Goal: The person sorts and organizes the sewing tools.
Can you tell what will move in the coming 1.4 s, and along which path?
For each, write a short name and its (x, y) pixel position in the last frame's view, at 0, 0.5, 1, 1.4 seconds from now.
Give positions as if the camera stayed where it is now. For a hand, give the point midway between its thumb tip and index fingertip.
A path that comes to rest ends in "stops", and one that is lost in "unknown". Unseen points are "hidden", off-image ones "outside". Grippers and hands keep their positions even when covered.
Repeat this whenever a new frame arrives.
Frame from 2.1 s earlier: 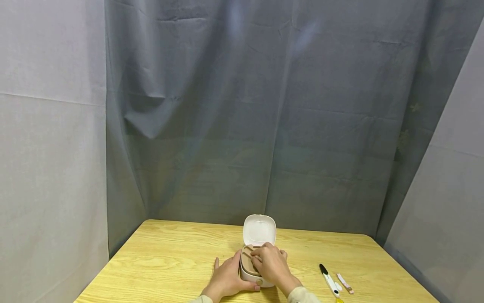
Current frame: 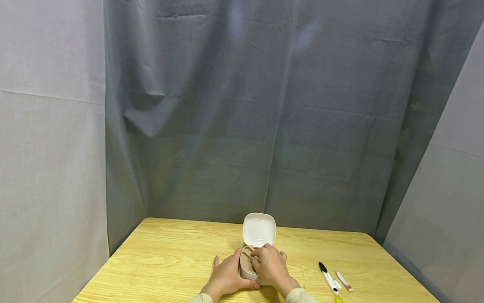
right hand: (258, 254) (258, 255) (259, 254) (268, 243)

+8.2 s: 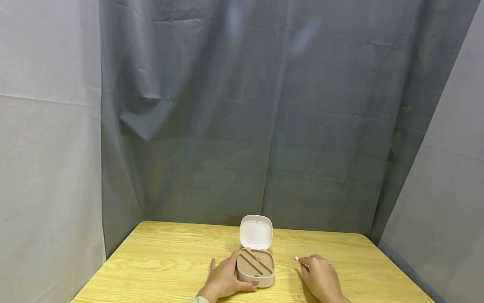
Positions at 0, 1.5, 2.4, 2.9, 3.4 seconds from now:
white and brown seam ripper: (302, 263) (275, 260) (254, 260) (248, 261) (247, 261)
right hand: (305, 260) (278, 258) (258, 258) (253, 258) (252, 258)

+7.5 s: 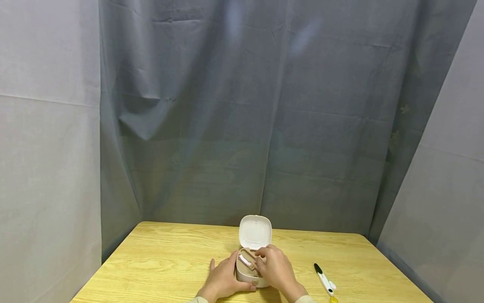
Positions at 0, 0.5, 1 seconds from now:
right hand: (263, 255) (267, 253) (274, 253)

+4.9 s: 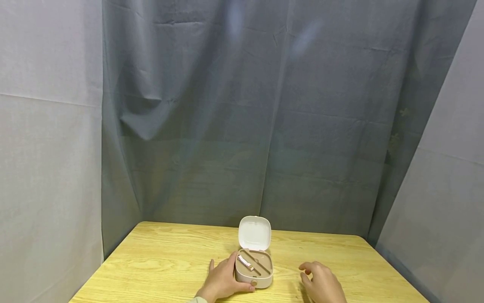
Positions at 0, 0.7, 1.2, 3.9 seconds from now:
right hand: (305, 270) (312, 280) (322, 285) (329, 294)

